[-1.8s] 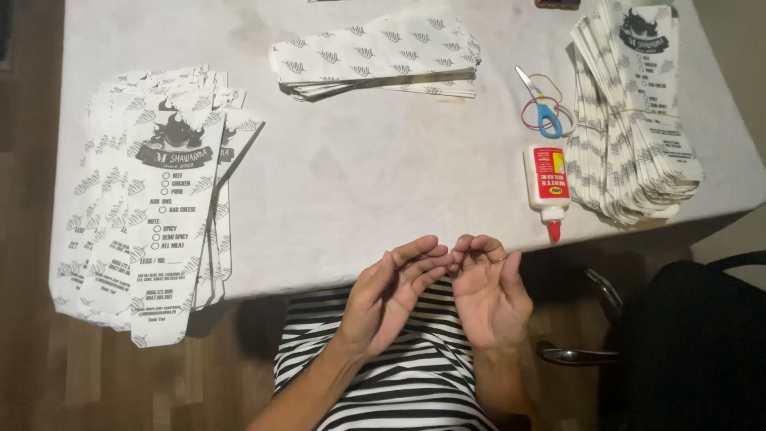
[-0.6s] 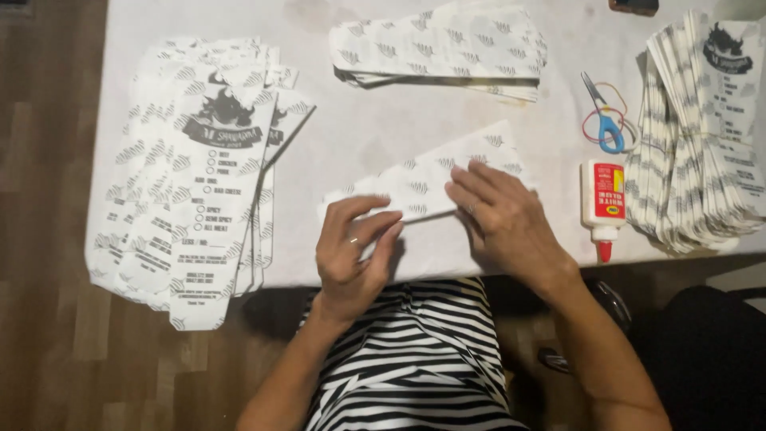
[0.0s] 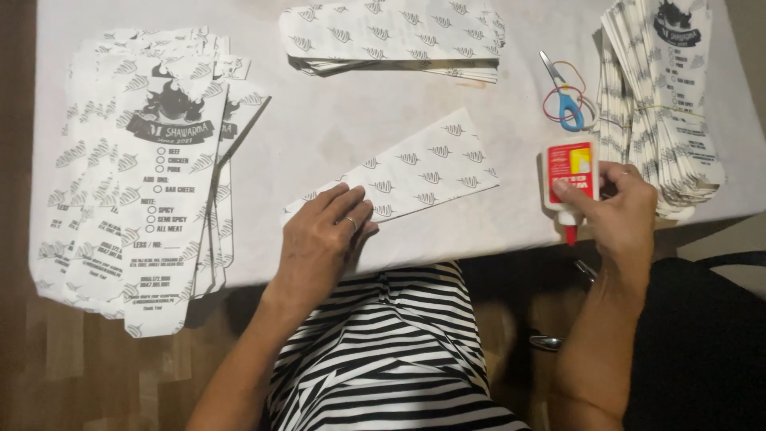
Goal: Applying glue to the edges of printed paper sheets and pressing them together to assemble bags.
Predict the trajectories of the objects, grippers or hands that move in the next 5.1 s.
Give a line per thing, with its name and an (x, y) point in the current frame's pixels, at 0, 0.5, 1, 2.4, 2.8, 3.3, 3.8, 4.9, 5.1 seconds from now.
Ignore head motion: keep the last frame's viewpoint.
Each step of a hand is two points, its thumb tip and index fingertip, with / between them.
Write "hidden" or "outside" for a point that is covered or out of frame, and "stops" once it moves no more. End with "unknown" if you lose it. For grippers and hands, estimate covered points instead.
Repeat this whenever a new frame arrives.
white glue bottle with red cap: (571, 183) (506, 183) (572, 170) (509, 183) (560, 185) (565, 191) stops
folded printed paper bag: (401, 176) (407, 173) (412, 168) (389, 185) (401, 180) (405, 179) (393, 185) (402, 192) (395, 226)
left hand: (378, 220)/(369, 207) (352, 190)/(344, 195) (348, 184)/(342, 192) (360, 223)/(351, 207) (368, 247)/(377, 226) (369, 244)/(377, 222) (343, 251)/(311, 251) (399, 274)/(404, 208) (356, 277)/(368, 260)
right hand: (556, 186)/(582, 166) (492, 195)/(524, 177) (563, 169)/(602, 163) (521, 178)/(551, 151) (521, 178)/(523, 160) (437, 238)/(446, 187) (461, 225)/(476, 184) (459, 119)/(491, 87) (440, 75)/(439, 26)

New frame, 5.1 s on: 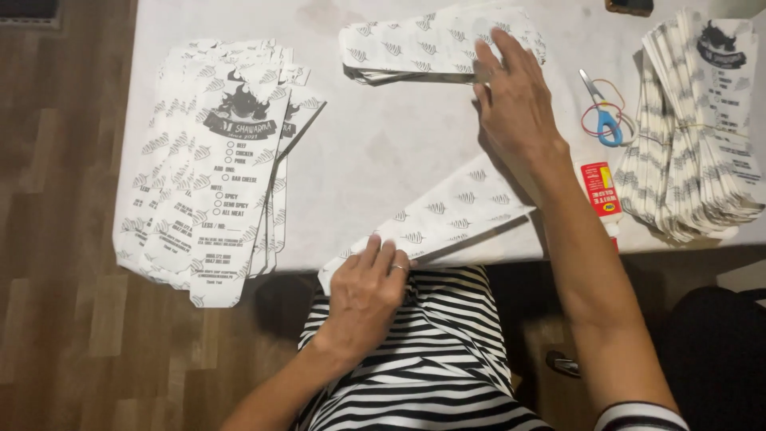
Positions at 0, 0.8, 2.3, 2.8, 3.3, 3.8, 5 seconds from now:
white glue bottle with red cap: (601, 198) (596, 193) (591, 222) (535, 210) (620, 203) (534, 208) (606, 204)
folded printed paper bag: (431, 223) (230, 174) stops
folded printed paper bag: (440, 42) (449, 182) (455, 184) (454, 176) (455, 171) (438, 170) (445, 184)
left hand: (391, 270)/(403, 253) (381, 200)/(377, 189) (417, 223)/(414, 218) (396, 193)/(390, 191) (394, 172)/(383, 180) (393, 168)/(388, 172) (413, 223)/(413, 199)
right hand: (479, 85)/(481, 40) (595, 200)/(627, 173) (582, 223)/(616, 219) (509, 213)/(544, 204) (609, 197)/(639, 199) (518, 208)/(555, 199) (621, 192)/(633, 170)

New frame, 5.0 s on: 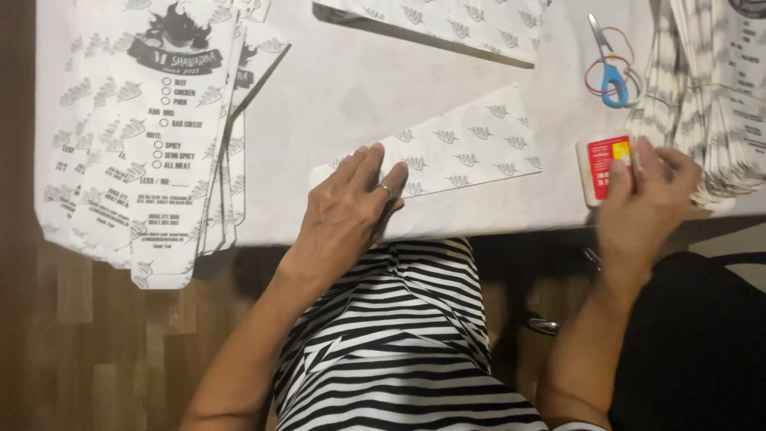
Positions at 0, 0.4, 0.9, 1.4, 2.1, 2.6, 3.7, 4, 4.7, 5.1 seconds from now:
folded printed paper bag: (433, 151) (429, 148) (430, 147) (427, 148) (427, 148) (435, 148) (424, 153) (430, 144) (412, 149) (422, 156)
left hand: (396, 195)/(397, 167) (400, 196)/(401, 171) (404, 196)/(399, 167) (401, 194)/(399, 163) (367, 193)/(354, 156) (369, 194)/(358, 156) (469, 189)/(469, 138) (442, 161)/(420, 108) (327, 179)/(288, 126) (431, 244)/(442, 167)
right hand: (624, 161)/(640, 137) (490, 176)/(488, 168) (493, 174)/(489, 161) (496, 174)/(490, 161) (480, 174)/(492, 160) (388, 256)/(392, 190) (488, 132)/(501, 83) (490, 128)/(504, 79) (485, 130)/(509, 80) (502, 110)/(534, 68)

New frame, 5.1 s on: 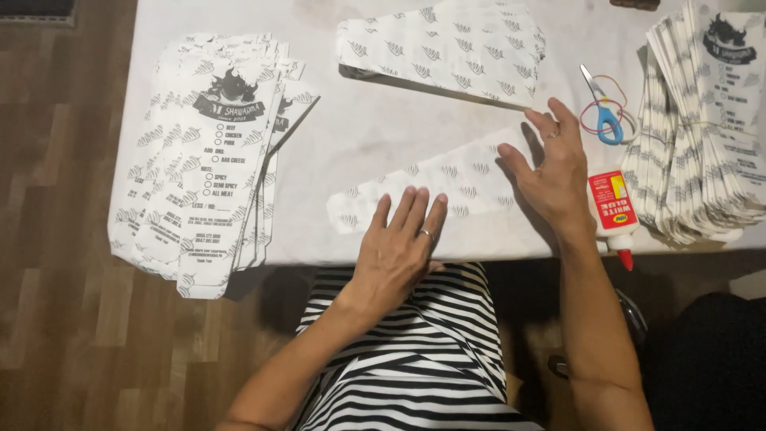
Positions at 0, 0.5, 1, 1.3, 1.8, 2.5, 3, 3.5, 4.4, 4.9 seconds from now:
white glue bottle with red cap: (612, 210) (612, 210) (603, 199) (605, 213) (566, 200) (627, 195) (539, 195) (416, 199) (608, 185) (608, 185)
folded printed paper bag: (431, 189) (256, 158) (218, 171) stops
folded printed paper bag: (439, 50) (434, 60) (449, 169) (462, 170) (463, 168) (464, 165) (449, 162) (431, 155) (452, 173) (451, 172)
left hand: (440, 270)/(446, 198) (211, 177)/(187, 141) (389, 202)/(385, 183) (402, 205)/(407, 193) (396, 185)/(389, 181) (388, 179)/(384, 178) (386, 171)/(383, 173) (381, 165)/(381, 172) (396, 215)/(403, 207) (396, 212)/(400, 204)
right hand: (502, 149)/(529, 112) (490, 117)/(463, 92) (612, 198)/(627, 158) (598, 218)/(634, 180) (558, 202)/(587, 191) (614, 194)/(653, 197) (527, 194)/(561, 188) (411, 208)/(441, 193) (527, 203)/(526, 193) (527, 202)/(525, 196)

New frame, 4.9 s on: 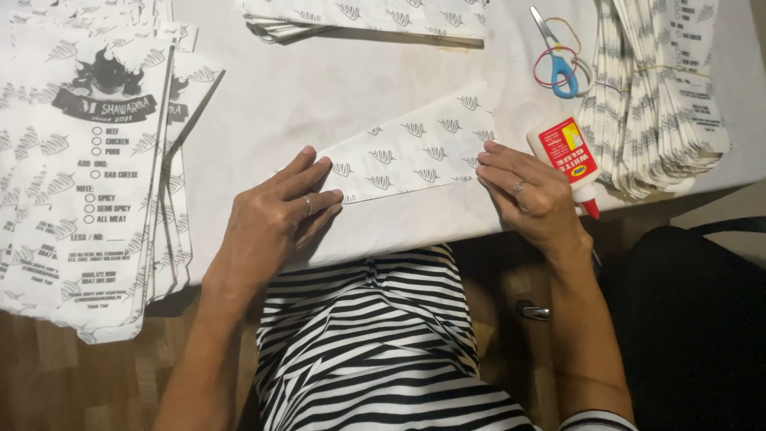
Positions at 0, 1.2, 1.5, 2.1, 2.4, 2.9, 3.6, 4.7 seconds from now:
white glue bottle with red cap: (567, 159) (567, 159) (567, 159) (567, 159) (567, 159) (567, 159) (567, 164) (507, 185)
folded printed paper bag: (393, 156) (394, 157) (386, 156) (393, 149) (377, 208) (75, 178) (67, 184) (67, 184)
folded printed paper bag: (369, 13) (369, 13) (369, 13) (369, 13) (369, 13) (361, 53) (374, 168) (391, 156)
left hand: (337, 206)/(340, 197) (416, 169)/(378, 120) (316, 195)/(238, 160) (403, 246)/(376, 169) (328, 258)/(350, 233) (27, 226)/outside (328, 209)/(338, 195) (310, 180)/(304, 179)
right hand: (482, 176)/(479, 171) (460, 179)/(459, 93) (464, 183)/(459, 89) (446, 152)/(473, 79) (441, 72)/(450, 30) (432, 79)/(402, 54) (562, 167)/(606, 130) (475, 185)/(516, 165)

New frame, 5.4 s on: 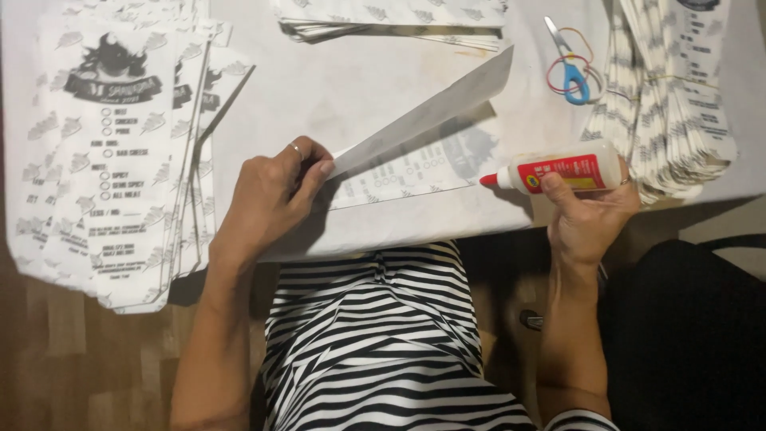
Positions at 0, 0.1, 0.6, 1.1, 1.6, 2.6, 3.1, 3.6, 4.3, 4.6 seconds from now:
white glue bottle with red cap: (558, 171) (524, 177) (347, 195) (551, 157) (572, 151) stops
folded printed paper bag: (407, 144) (402, 139) (377, 132) (394, 159) (397, 155) (395, 153) (390, 159) (388, 162) (400, 159) (398, 158)
left hand: (327, 165)/(323, 164) (324, 161)/(320, 167) (312, 152)/(317, 157) (346, 200)/(340, 193) (350, 208)/(349, 206) (354, 211)/(361, 205) (399, 160)/(401, 152) (311, 204)/(302, 164) (411, 238)/(375, 162) (408, 250)/(398, 176)
right hand: (542, 169)/(577, 162) (512, 177)/(551, 160) (364, 200)/(395, 177) (570, 143)/(611, 117) (486, 177)/(480, 179) (457, 169)/(460, 149) (472, 183)/(452, 102) (473, 183)/(463, 93) (446, 173)/(505, 93) (474, 207)/(517, 138)

